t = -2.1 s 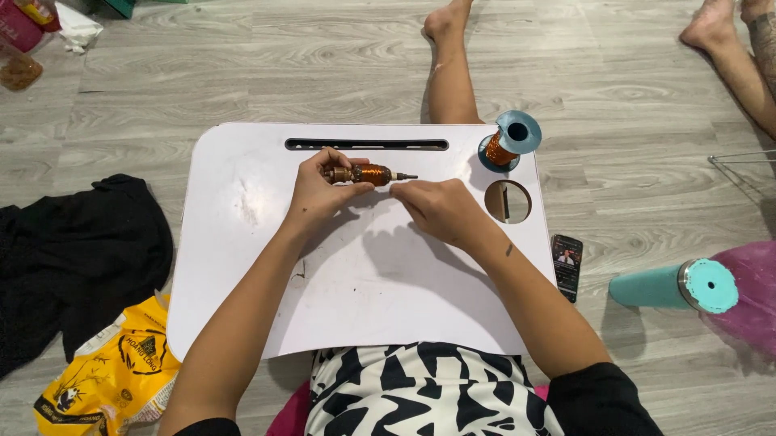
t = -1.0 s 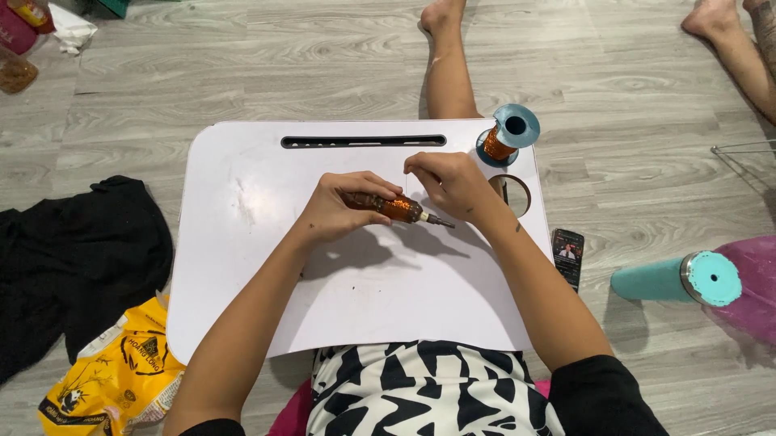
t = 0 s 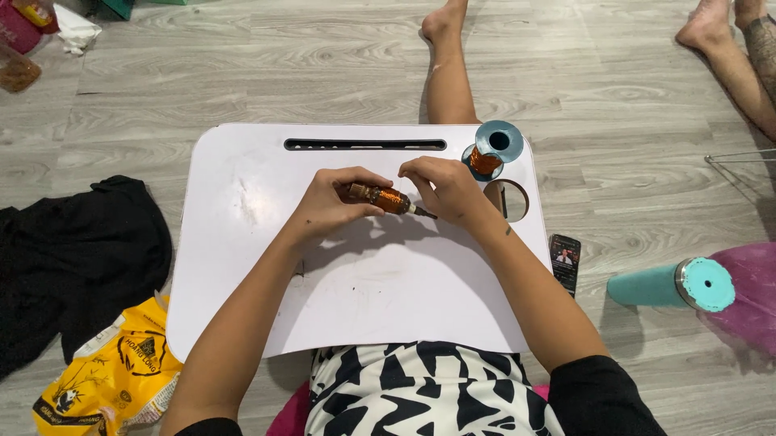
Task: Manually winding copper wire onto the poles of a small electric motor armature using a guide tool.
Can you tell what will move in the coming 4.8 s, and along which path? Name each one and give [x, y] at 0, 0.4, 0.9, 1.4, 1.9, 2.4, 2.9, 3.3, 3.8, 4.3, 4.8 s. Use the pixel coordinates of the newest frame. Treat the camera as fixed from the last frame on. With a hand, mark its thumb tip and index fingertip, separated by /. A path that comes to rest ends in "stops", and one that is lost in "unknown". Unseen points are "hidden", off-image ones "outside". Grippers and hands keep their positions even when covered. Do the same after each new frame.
copper-wound motor armature: [386, 199] [366, 171] [369, 183] [382, 193] [371, 169] [363, 160] [367, 176] [371, 186] [373, 186] [369, 183] [352, 184]
blue spool of copper wire: [491, 153] [491, 153] [491, 153] [491, 153] [491, 153] [491, 153] [491, 153] [491, 153] [491, 153] [491, 153] [420, 167]
left hand: [383, 215]/[386, 181] [370, 191]/[359, 158] [369, 199]/[359, 156] [379, 202]/[375, 167] [358, 172]/[353, 151] [363, 168]/[347, 148] [377, 171]/[366, 140] [366, 165]/[371, 155] [368, 166]/[377, 154] [379, 190]/[375, 154] [367, 193]/[364, 155]
right hand: [407, 169]/[397, 169] [393, 190]/[388, 193] [397, 180]/[383, 178] [408, 178]/[393, 170] [399, 183]/[387, 171] [379, 189]/[374, 182] [385, 189]/[384, 185] [387, 191]/[384, 185] [389, 190]/[387, 183] [393, 189]/[391, 184] [421, 148]/[434, 174]

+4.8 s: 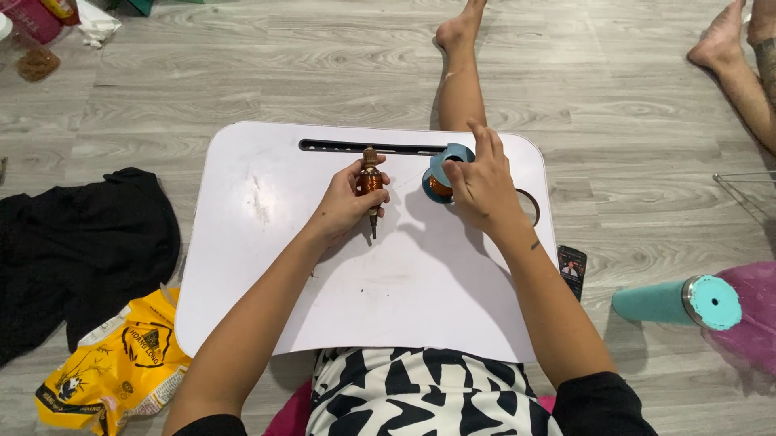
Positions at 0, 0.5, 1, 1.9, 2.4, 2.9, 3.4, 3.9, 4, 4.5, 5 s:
copper-wound motor armature: [371, 188] [327, 157] [209, 148] [391, 182] [398, 197] [402, 198] [393, 180] [401, 202] [406, 212] [412, 213] [413, 215]
blue spool of copper wire: [447, 174] [469, 170] [513, 160] [534, 164] stops
left hand: [386, 197]/[385, 159] [342, 169]/[344, 136] [224, 159]/[228, 123] [408, 197]/[408, 167] [406, 190]/[411, 174] [407, 206]/[410, 176] [403, 193]/[394, 168] [410, 217]/[409, 190] [411, 227]/[412, 197] [402, 225]/[411, 202] [406, 222]/[410, 205]
right hand: [443, 156]/[453, 182] [458, 149]/[484, 183] [510, 132]/[530, 173] [419, 201]/[421, 191] [429, 198]/[429, 193] [439, 188]/[437, 185] [417, 205]/[416, 213] [424, 197]/[419, 197] [427, 194]/[422, 194] [427, 193]/[419, 193] [430, 188]/[419, 184]

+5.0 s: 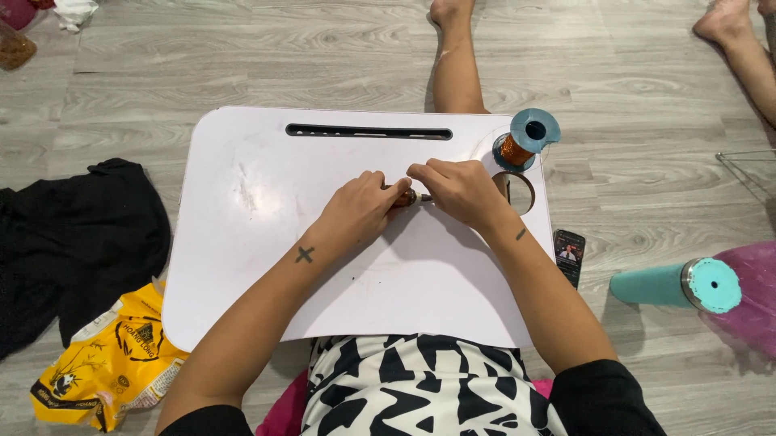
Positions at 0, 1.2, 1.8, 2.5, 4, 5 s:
copper-wound motor armature: [401, 197] [393, 202] [378, 187] [372, 178] [388, 206] [371, 200]
left hand: [394, 205]/[399, 187] [390, 195]/[379, 188] [365, 183]/[362, 183] [357, 172]/[355, 177] [367, 198]/[375, 196] [352, 195]/[354, 205]
right hand: [417, 168]/[406, 165] [414, 179]/[408, 181] [400, 205]/[396, 210] [393, 212]/[393, 215] [409, 180]/[394, 185] [395, 206]/[391, 205]

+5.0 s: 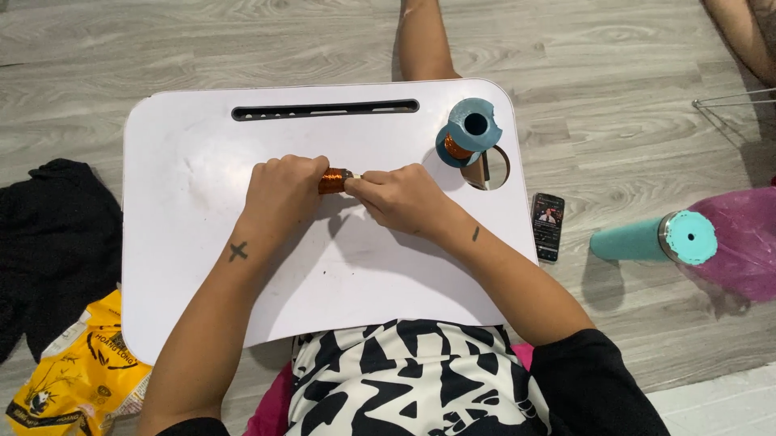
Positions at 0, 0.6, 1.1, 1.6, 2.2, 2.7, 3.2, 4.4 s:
copper-wound motor armature: [331, 180] [349, 201] [314, 147] [325, 147] [323, 133] [307, 119] [253, 90] hidden
blue spool of copper wire: [466, 134] [466, 134] [466, 134] [466, 134] [453, 133] [451, 131] [456, 127] [483, 121]
left hand: [309, 176]/[313, 187] [341, 199]/[342, 193] [333, 157]/[328, 148] [341, 154]/[337, 143] [343, 140]/[336, 127] [331, 126]/[320, 116] [271, 95]/[267, 93] unknown
right hand: [354, 185]/[351, 184] [366, 170]/[362, 175] [352, 157]/[352, 165] [372, 149]/[368, 151] [448, 124]/[465, 112] [441, 120]/[480, 157] [443, 110]/[483, 139] [470, 108]/[510, 133]

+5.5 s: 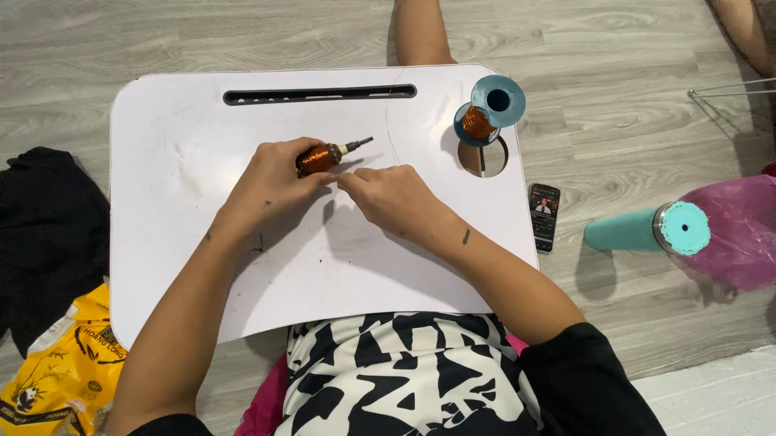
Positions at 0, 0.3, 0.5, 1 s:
copper-wound motor armature: [319, 159] [333, 175] [345, 187] [311, 157]
left hand: [326, 177]/[319, 151] [333, 189]/[323, 160] [344, 192]/[336, 173] [338, 166]/[321, 132]
right hand: [351, 181]/[342, 176] [354, 170]/[348, 167] [356, 157]/[350, 157] [356, 168]/[348, 169]

